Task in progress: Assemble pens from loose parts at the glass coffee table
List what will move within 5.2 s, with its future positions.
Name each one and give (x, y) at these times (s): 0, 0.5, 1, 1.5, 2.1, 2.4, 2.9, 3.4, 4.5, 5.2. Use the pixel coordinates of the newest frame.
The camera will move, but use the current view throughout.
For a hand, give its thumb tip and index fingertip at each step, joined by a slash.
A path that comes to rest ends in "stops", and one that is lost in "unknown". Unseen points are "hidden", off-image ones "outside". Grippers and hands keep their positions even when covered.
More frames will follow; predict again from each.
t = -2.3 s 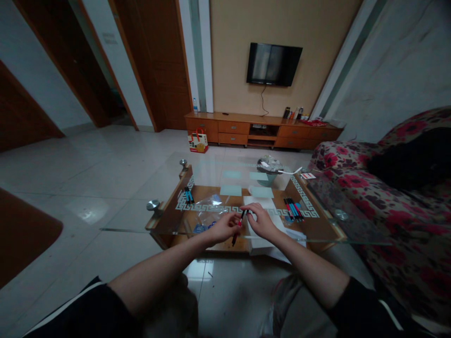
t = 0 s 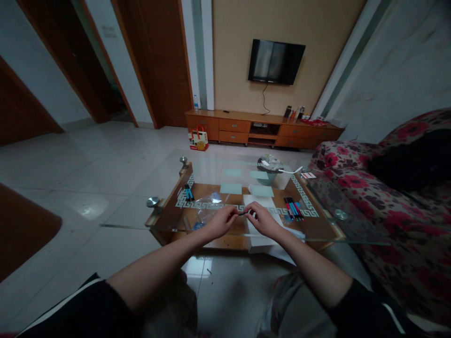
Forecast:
right hand: (247, 214)/(245, 213) (246, 212)/(248, 219) (245, 214)/(246, 218) (245, 214)/(247, 219) (243, 220)/(245, 217) (243, 219)/(244, 218) (243, 218)/(244, 221) (243, 218)/(244, 223) (249, 218)/(243, 210) (249, 209)/(249, 202)

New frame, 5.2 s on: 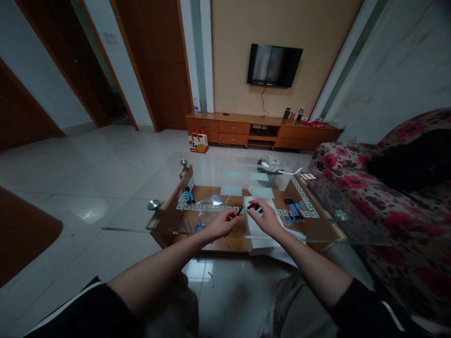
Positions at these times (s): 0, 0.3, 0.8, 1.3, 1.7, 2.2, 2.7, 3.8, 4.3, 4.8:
left hand: (242, 218)/(239, 221) (242, 218)/(239, 222) (240, 217)/(240, 221) (241, 217)/(239, 221) (241, 218)/(239, 221) (240, 219)/(240, 221) (241, 219)/(240, 222) (241, 217)/(246, 212) (238, 216)/(241, 215) (238, 217)/(241, 218)
right hand: (250, 211)/(250, 204) (250, 209)/(251, 204) (252, 208)/(250, 204) (252, 209)/(248, 204) (253, 209)/(247, 203) (253, 208)/(247, 203) (249, 216)/(242, 207) (248, 216)/(246, 199) (257, 214)/(251, 207) (253, 221)/(247, 214)

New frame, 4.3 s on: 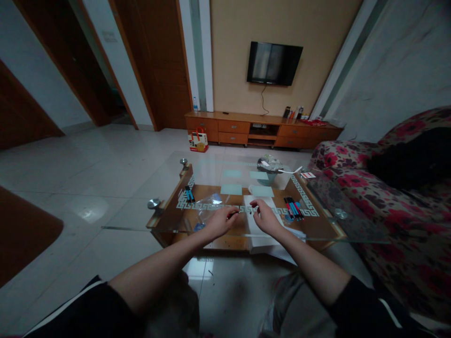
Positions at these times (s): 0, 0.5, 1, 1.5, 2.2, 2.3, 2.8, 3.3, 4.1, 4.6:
small black pen tip: (252, 209) (248, 212) (249, 213) (249, 212) (244, 213) (243, 214) hidden hidden hidden hidden
right hand: (257, 213)/(251, 205) (252, 219)/(247, 213) (252, 220)/(247, 214) (252, 216)/(248, 213) (246, 215)/(244, 212) (245, 215)/(243, 213) (244, 218)/(242, 215) (243, 219)/(240, 216) (244, 216)/(245, 216) (244, 215)/(246, 220)

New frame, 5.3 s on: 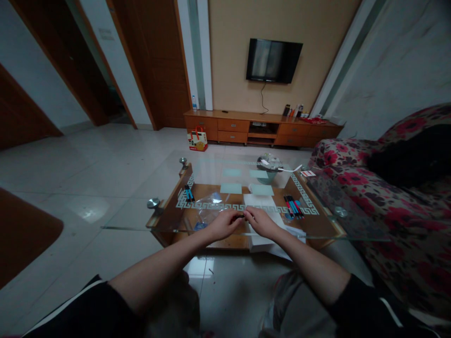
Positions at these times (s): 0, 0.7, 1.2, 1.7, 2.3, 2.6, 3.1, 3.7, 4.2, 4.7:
red and black pen: (240, 218) (244, 213) (247, 214) (248, 215) (248, 214) (260, 205) (283, 200) (285, 198) hidden hidden
left hand: (242, 219)/(245, 220) (242, 223)/(244, 220) (245, 235)/(249, 218) (246, 233)/(247, 224) (249, 236)/(247, 222) (245, 232)/(244, 215) (241, 228)/(243, 219) (240, 228)/(243, 220) (204, 199)/(200, 191) (198, 201)/(198, 200)
right hand: (244, 213)/(246, 219) (253, 201)/(253, 207) (250, 204)/(249, 205) (251, 204)/(249, 204) (246, 210)/(246, 200) (258, 202)/(262, 195) (285, 204)/(285, 204) (286, 206)/(284, 206) (279, 202)/(279, 203) (276, 203)/(277, 204)

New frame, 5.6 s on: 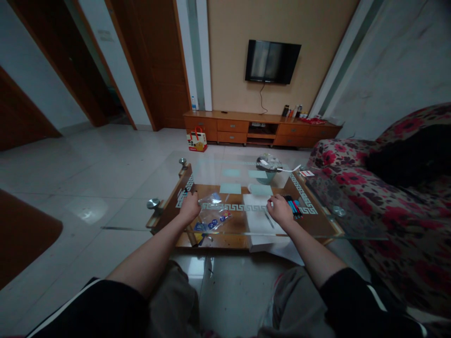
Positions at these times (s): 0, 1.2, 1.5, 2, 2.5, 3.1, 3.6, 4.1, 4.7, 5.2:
blue and black pen: (193, 192) (235, 211) (235, 212) stops
thin pen refill: (269, 220) (247, 221) (248, 223) hidden hidden hidden hidden hidden hidden hidden
left hand: (196, 203)/(198, 198) (234, 213)/(234, 212) (233, 215)/(233, 213) stops
right hand: (269, 202)/(269, 203) (246, 205)/(244, 216) (244, 207)/(244, 220) (243, 210)/(242, 219) (243, 210)/(241, 219) (243, 214)/(242, 217) (244, 209)/(244, 216) (244, 210)/(245, 220) (244, 210)/(246, 219) (245, 212)/(244, 214)

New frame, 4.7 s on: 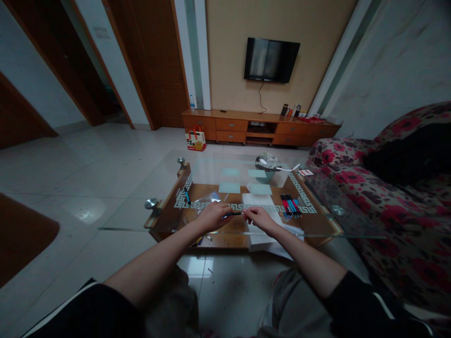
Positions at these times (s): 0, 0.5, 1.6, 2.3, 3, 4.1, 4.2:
right hand: (244, 209)/(245, 218) (244, 211)/(244, 214) (258, 213)/(253, 212) (247, 208)/(247, 207) (238, 216)/(240, 222) stops

